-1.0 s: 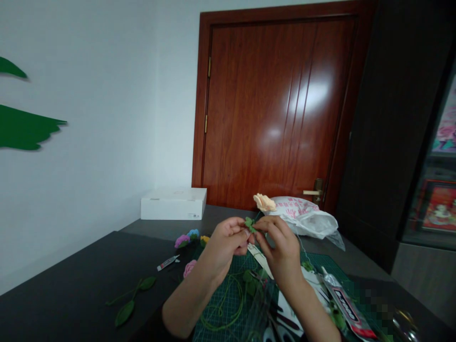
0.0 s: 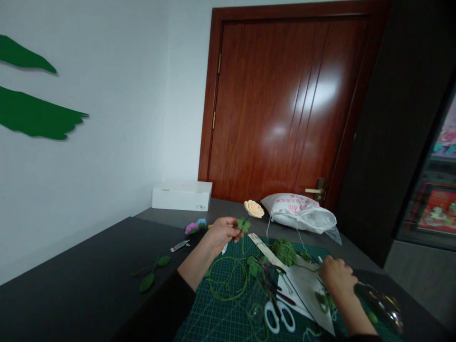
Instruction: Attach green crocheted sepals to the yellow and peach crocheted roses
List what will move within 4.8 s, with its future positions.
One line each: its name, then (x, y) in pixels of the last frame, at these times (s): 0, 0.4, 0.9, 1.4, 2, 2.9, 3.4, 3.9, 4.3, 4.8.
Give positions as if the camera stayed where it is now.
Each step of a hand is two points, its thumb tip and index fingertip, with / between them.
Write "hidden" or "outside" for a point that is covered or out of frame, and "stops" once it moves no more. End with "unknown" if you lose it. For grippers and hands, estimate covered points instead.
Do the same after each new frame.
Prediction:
peach crocheted rose with stem and green sepal: (253, 210) (224, 218) (222, 212) (237, 215) (226, 215) (220, 218) (227, 220) (246, 187) (241, 164) (250, 168)
small white glue tube: (224, 249) (220, 247) (233, 235) (244, 239) (247, 235) (241, 244) (246, 243) (259, 214) (258, 183) (267, 186)
left hand: (244, 233)/(242, 229) (218, 241)/(217, 239) (227, 237)/(226, 237) (247, 245)/(242, 245) (248, 244)/(241, 246) (243, 246)/(234, 252) (246, 248)/(240, 253) (263, 221)/(254, 224) (261, 193)/(253, 197) (268, 198)/(260, 203)

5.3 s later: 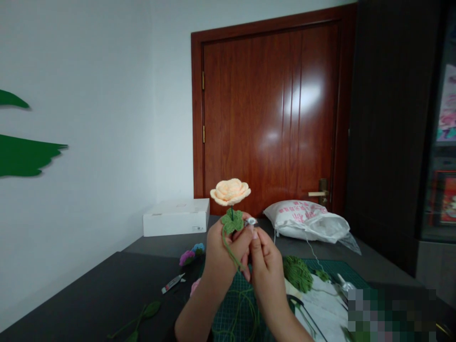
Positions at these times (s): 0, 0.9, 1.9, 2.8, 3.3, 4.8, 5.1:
peach crocheted rose with stem and green sepal: (230, 194) (230, 190) (232, 193) (234, 189) (229, 189) (262, 197) (265, 200)
small white glue tube: (251, 225) (247, 219) (251, 219) (251, 221) (248, 219) (270, 224) (270, 225)
left hand: (254, 227)/(250, 224) (254, 222)/(247, 230) (252, 222)/(247, 234) (255, 228)/(250, 239) (251, 221)/(244, 227) (248, 228)/(250, 242) (249, 231)/(250, 243)
right hand: (250, 232)/(244, 250) (247, 232)/(240, 252) (250, 232)/(244, 252) (247, 231)/(241, 245) (245, 236)/(241, 253) (264, 222)/(260, 222) (265, 224)/(263, 229)

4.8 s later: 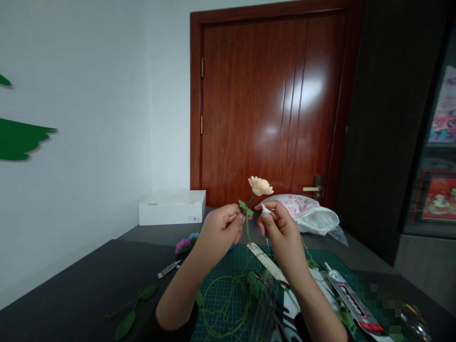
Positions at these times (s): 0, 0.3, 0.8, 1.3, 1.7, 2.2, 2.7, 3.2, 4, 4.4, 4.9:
peach crocheted rose with stem and green sepal: (260, 187) (264, 190) (261, 188) (267, 191) (269, 193) (270, 193) (271, 193) (266, 189) (249, 178) stops
left hand: (246, 216)/(247, 229) (246, 219)/(247, 230) (247, 217)/(240, 229) (249, 221)/(247, 234) (250, 222)/(251, 236) (251, 223)/(248, 238) (253, 223)/(257, 237) (257, 218)/(254, 227) (247, 210)/(242, 214) (245, 208)/(241, 212) (247, 209)/(240, 211)
right hand: (261, 211)/(257, 211) (262, 213)/(260, 218) (262, 212)/(263, 216) (262, 212)/(265, 219) (267, 210)/(269, 218) (266, 209)/(269, 220) (269, 208)/(270, 223) (269, 206)/(267, 209) (261, 212)/(265, 221) (258, 212)/(258, 220) (265, 209)/(263, 220)

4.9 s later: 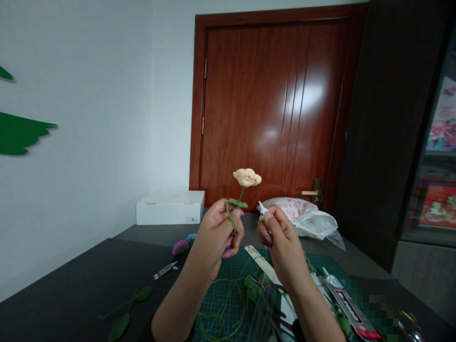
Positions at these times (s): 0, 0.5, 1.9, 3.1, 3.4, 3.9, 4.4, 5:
peach crocheted rose with stem and green sepal: (247, 179) (254, 182) (268, 193) (257, 184) (263, 188) (268, 193) (268, 193) (257, 188)
small white glue tube: (264, 211) (268, 211) (268, 211) (267, 214) (265, 212) (269, 211) (270, 211) (275, 210)
left hand: (247, 210)/(240, 213) (250, 213)/(244, 217) (259, 223)/(253, 228) (249, 214)/(245, 219) (256, 219)/(246, 227) (256, 224)/(249, 232) (252, 225)/(248, 233) (246, 217)/(241, 229)
right hand: (265, 211)/(263, 223) (266, 211)/(265, 218) (266, 213)/(267, 221) (266, 212)/(256, 216) (266, 215)/(266, 224) (269, 213)/(269, 221) (269, 213)/(270, 222) (275, 211)/(272, 221)

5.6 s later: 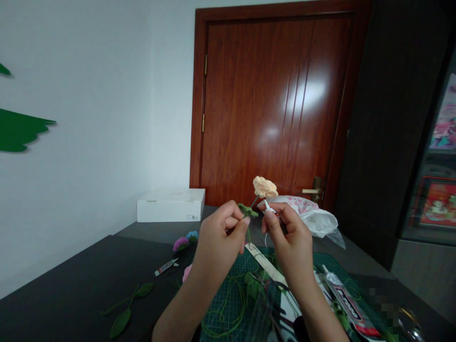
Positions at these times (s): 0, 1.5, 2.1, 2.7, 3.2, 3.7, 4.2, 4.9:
peach crocheted rose with stem and green sepal: (264, 188) (248, 181) (251, 183) (254, 189) (262, 194) (265, 195) stops
small white glue tube: (269, 211) (281, 209) (278, 214) (263, 213) stops
left hand: (249, 220)/(244, 230) (237, 211)/(230, 219) (238, 211)/(232, 220) (239, 216)/(235, 224) (241, 222)/(238, 231) (242, 226)/(239, 235) (243, 227)/(241, 236) (251, 224)/(244, 234)
right hand: (268, 212)/(262, 212) (276, 211)/(269, 220) (274, 211)/(273, 230) (260, 215)/(260, 218) (261, 215)/(263, 225) stops

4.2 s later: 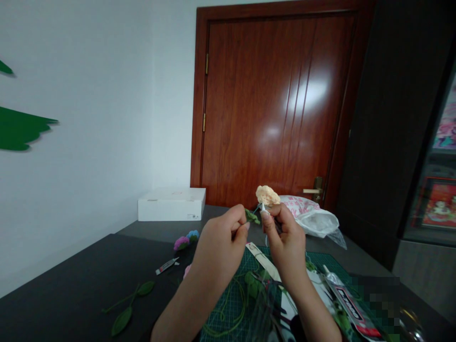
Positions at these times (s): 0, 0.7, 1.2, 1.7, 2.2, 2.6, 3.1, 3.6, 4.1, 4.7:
peach crocheted rose with stem and green sepal: (267, 197) (269, 197) (254, 185) (253, 183) (250, 181) (249, 181) (248, 180) (249, 181) (251, 182) (254, 184)
small white glue tube: (264, 212) (265, 212) (263, 213) (266, 210) (269, 207) (277, 212) (275, 208) (275, 210) stops
left hand: (245, 228)/(243, 237) (253, 225)/(246, 235) (245, 213)/(239, 225) (245, 211)/(237, 222) (241, 209)/(234, 221) (240, 209)/(234, 221) (240, 209)/(232, 220) (239, 210)/(233, 220) (241, 210)/(235, 220) (244, 212)/(237, 223)
right hand: (265, 214)/(265, 222) (264, 214)/(266, 224) (261, 213)/(259, 220) (267, 214)/(258, 208) (268, 212)/(261, 228) (271, 214)/(271, 231) (271, 213)/(264, 219) (270, 211)/(266, 218) (269, 213)/(269, 232) (272, 212)/(270, 230)

